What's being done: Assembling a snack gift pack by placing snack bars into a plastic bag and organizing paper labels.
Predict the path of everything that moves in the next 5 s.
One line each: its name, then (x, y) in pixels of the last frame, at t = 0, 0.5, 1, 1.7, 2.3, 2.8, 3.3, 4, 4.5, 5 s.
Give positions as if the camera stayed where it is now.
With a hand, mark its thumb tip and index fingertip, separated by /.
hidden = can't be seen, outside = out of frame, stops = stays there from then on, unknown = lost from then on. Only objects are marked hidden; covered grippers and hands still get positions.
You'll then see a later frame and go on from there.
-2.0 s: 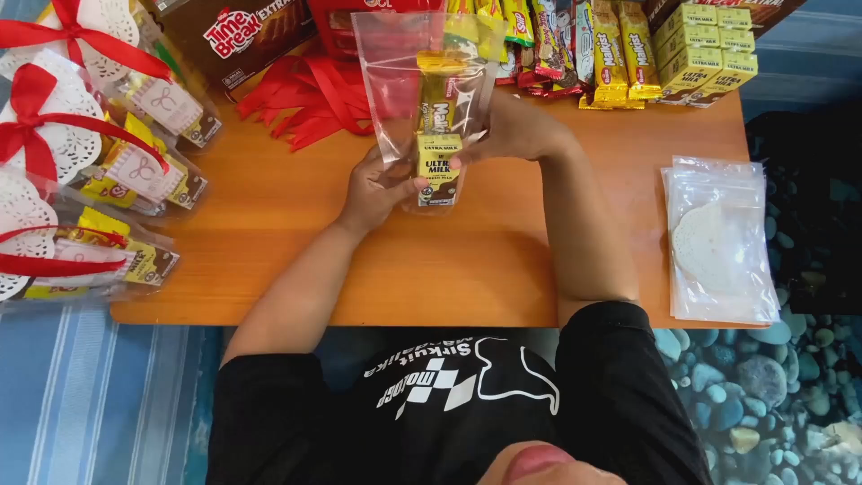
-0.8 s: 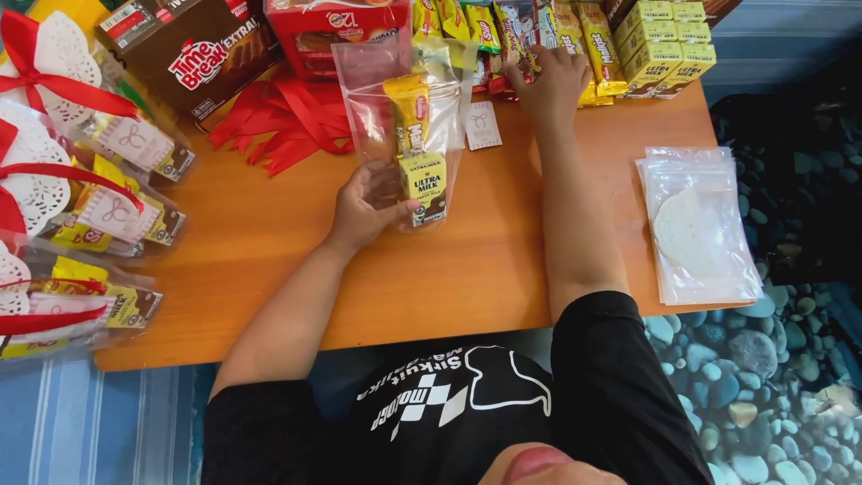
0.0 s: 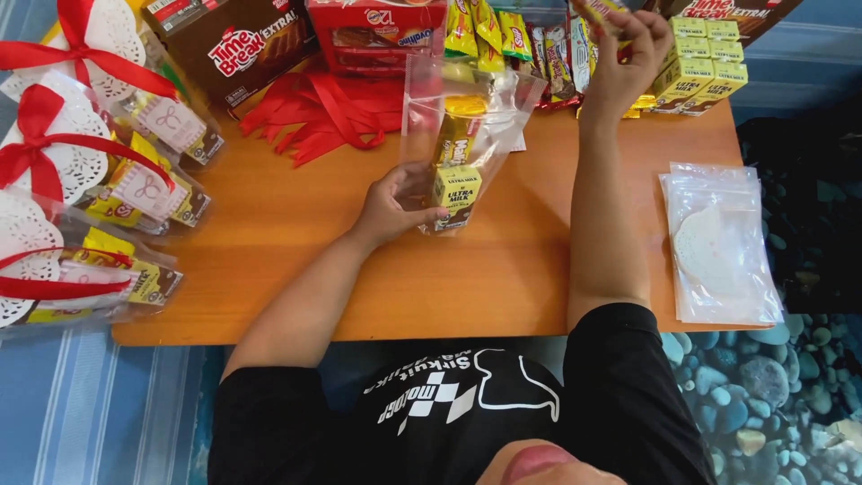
clear zip pouch with milk carton and wafer: (461, 141) (468, 149) (478, 167) (477, 176) (459, 167) (471, 177) (475, 186) (471, 174) stops
Beng-Beng snack bar: (599, 13) (576, 11) (538, 90) (516, 115) (502, 93) (502, 113) (489, 134) (466, 137) (467, 157) (474, 164)
left hand: (444, 214)/(432, 164) (445, 219)/(436, 168) (445, 233)/(444, 180) (433, 239)/(439, 187) (422, 231)/(426, 177) (425, 240)/(433, 186) (425, 246)/(442, 195) (430, 234)/(437, 183) (432, 240)/(439, 194) (426, 240)/(436, 191)
right hand: (603, 25)/(607, 19) (628, 12)/outside (577, 66)/(606, 31) (554, 99)/(567, 77) (539, 72)/(538, 39) (535, 105)/(539, 25) (522, 95)/(525, 49) (485, 92)/(517, 89) (495, 134)/(520, 120) (506, 150)/(523, 131)

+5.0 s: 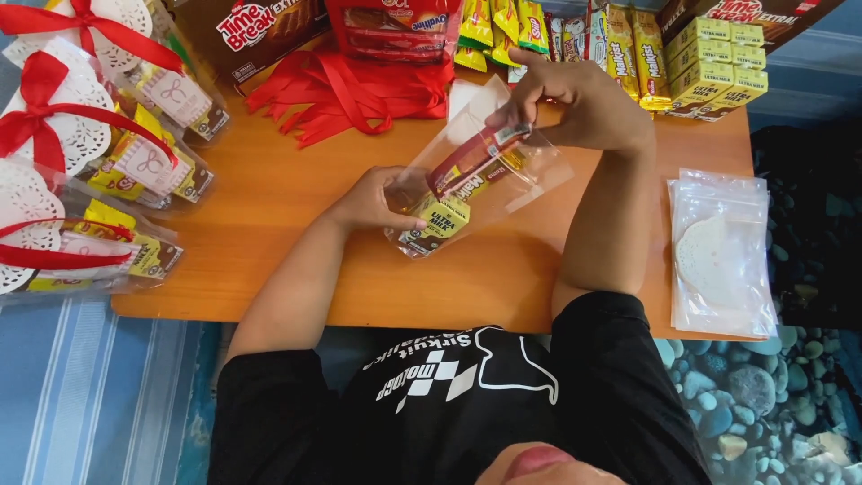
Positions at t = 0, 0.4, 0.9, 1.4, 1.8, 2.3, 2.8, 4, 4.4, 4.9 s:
clear zip pouch with milk carton and wafer: (474, 170) (467, 164) (473, 169) (470, 170) (472, 169) (472, 168) (469, 176) (473, 170) (451, 128) (445, 137)
Beng-Beng snack bar: (477, 155) (451, 151) (453, 156) (441, 169) (449, 169) (442, 173) (441, 175) (443, 180) (423, 149) (423, 158)
left hand: (424, 228)/(438, 179) (430, 223)/(435, 187) (435, 227)/(442, 192) (431, 226)/(436, 194) (431, 229)/(437, 193) (431, 225)/(436, 195) (431, 232)/(435, 202) (437, 226)/(443, 188) (434, 195)/(426, 148) (440, 207)/(439, 181)
right hand: (510, 143)/(529, 125) (475, 133)/(512, 96) (492, 131)/(496, 85) (474, 146)/(464, 33) (485, 134)/(473, 39) (489, 156)/(477, 34) (487, 155)/(459, 56) (476, 148)/(469, 31) (509, 112)/outside (475, 84)/(483, 23)

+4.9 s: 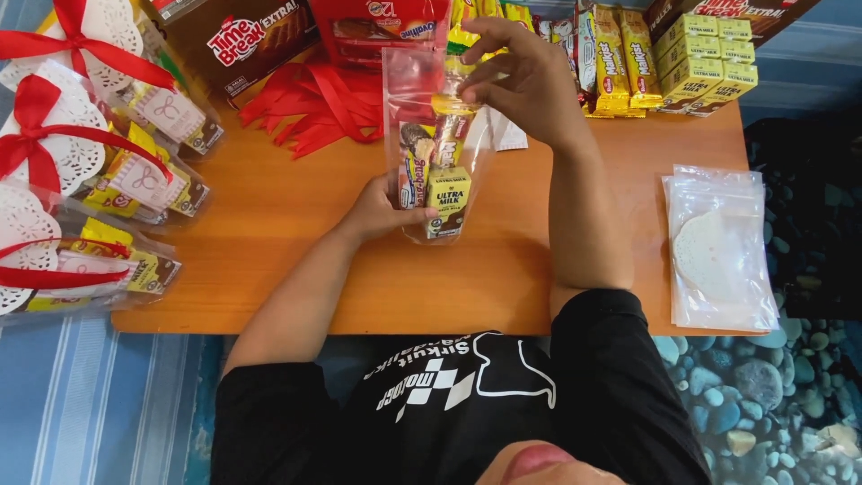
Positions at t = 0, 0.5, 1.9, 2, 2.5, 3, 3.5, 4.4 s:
clear zip pouch with milk carton and wafer: (436, 145) (429, 138) (408, 115) (408, 114) (409, 112) (404, 112) (413, 117) (449, 144)
Beng-Beng snack bar: (415, 167) (407, 158) (391, 138) (389, 136) (391, 137) (386, 138) (390, 141) (417, 166)
yellow Siip snack packet: hidden hidden (492, 19) (492, 19) (492, 19) (492, 19) (494, 17) (573, 27)
left hand: (434, 215)/(433, 189) (432, 204)/(426, 166) (420, 177)/(410, 143) (419, 173)/(410, 144) (418, 169)/(415, 150) (410, 172)/(410, 146) (412, 176)/(414, 155) (427, 202)/(428, 174)
right hand: (462, 92)/(467, 32) (471, 89)/(480, 15) (456, 151)/(441, 125) (456, 151)/(441, 125) (457, 149)/(443, 125) (505, 70)/(510, 62) (497, 32)/(499, 6) (594, 11)/outside

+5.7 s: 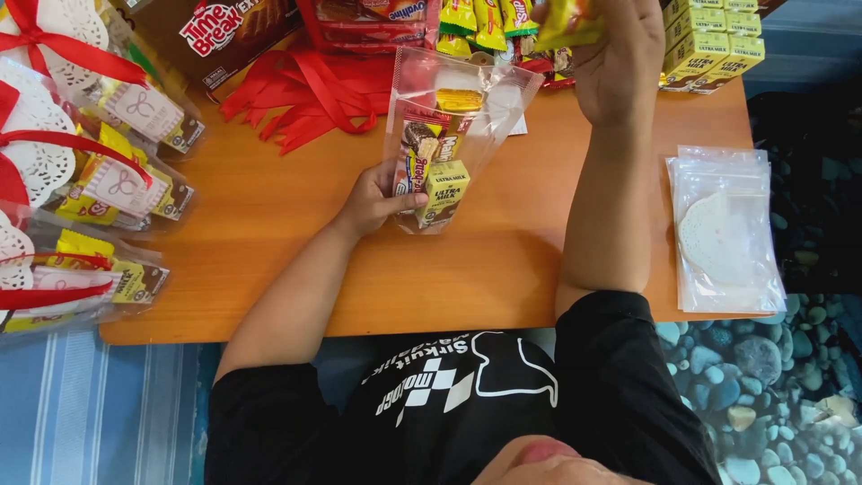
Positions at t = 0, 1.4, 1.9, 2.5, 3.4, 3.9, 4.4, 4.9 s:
clear zip pouch with milk carton and wafer: (451, 139) (456, 153) (456, 154) (453, 158) (452, 160) (454, 150) stops
Beng-Beng snack bar: (415, 162) (432, 166) (430, 169) (422, 181) (417, 189) (413, 184) (414, 187) (417, 191)
yellow Siip snack packet: (566, 23) (490, 72) (486, 111) (461, 158) (454, 169) stops
left hand: (426, 201)/(430, 172) (431, 210)/(436, 184) (431, 208)/(436, 186) (431, 208)/(438, 187) (431, 206)/(441, 182) stops
right hand: outside (510, 76)/(504, 39) (497, 71)/(489, 70) (466, 144)/(451, 117) (474, 138)/(463, 143) (472, 134)/(474, 96) (482, 149)/(478, 113) (472, 133)/(470, 128)

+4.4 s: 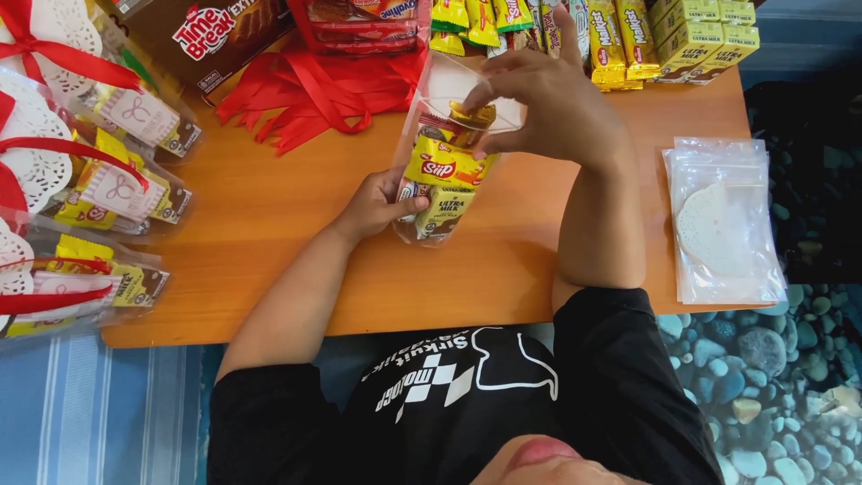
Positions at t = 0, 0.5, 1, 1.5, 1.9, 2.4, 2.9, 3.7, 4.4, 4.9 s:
clear zip pouch with milk carton and wafer: (451, 148) (451, 150) (439, 158) (411, 161) (403, 155) (390, 150) (394, 121) (379, 105) (375, 98) (375, 98)
Beng-Beng snack bar: (411, 185) (413, 188) (409, 203) (396, 202) (385, 202) (387, 199) (393, 176) hidden hidden hidden
yellow Siip snack packet: (447, 166) (447, 167) (439, 173) (414, 165) (407, 162) (401, 157) (399, 132) (383, 120) stops
pink thank-you card with bow print: hidden hidden hidden hidden (503, 112) (503, 112) (503, 112) (503, 112) (506, 104) (457, 166)
left hand: (427, 202)/(437, 179) (431, 207)/(440, 178) (433, 134)/(436, 112) (392, 117)/(390, 118) (374, 118)/(371, 127) (367, 113)/(359, 130) (406, 150)/(388, 117) (366, 139)/(291, 72) (454, 176)/(469, 189) (441, 170)/(439, 176)
right hand: (476, 145)/(471, 109) (466, 129)/(464, 125) (462, 112)/(452, 92) (411, 92)/(382, 65) (443, 103)/(446, 67) (425, 86)/(438, 102) (434, 58)/(442, 72) (511, 132)/(504, 104) (512, 115)/(502, 125) (471, 123)/(474, 126)

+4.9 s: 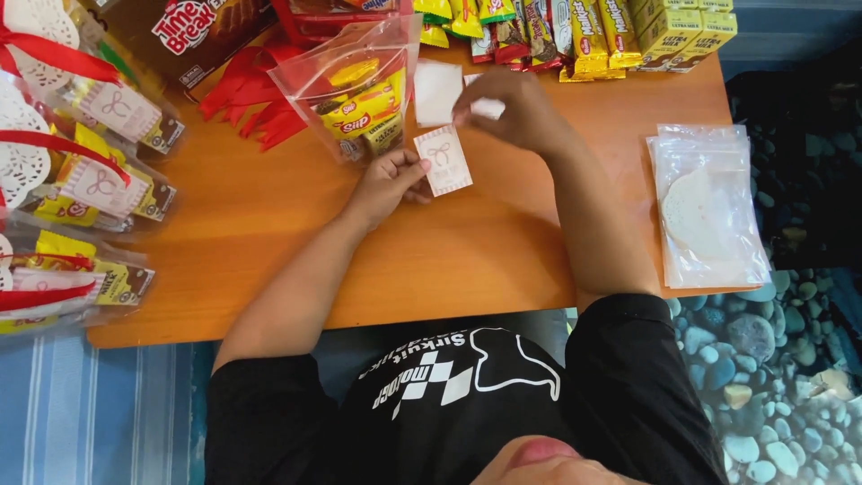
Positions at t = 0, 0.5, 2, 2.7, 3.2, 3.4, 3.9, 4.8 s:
pink thank-you card with bow print: (443, 160) (441, 154) (437, 150) (477, 121) (493, 81) (486, 80) (469, 101) (448, 144)
left hand: (427, 165)/(425, 170) (426, 163)/(426, 168) (425, 158)/(421, 157) (423, 171)/(401, 128) (419, 167)/(427, 163) (426, 169)/(430, 163) (430, 172)/(428, 163) (430, 175)/(432, 172)
right hand: (455, 117)/(457, 119) (455, 118)/(453, 103) (477, 166)/(450, 137) (488, 112)/(486, 102) (509, 79)/(515, 67) (504, 79)/(517, 65) (489, 98)/(500, 86) (457, 132)/(448, 113)

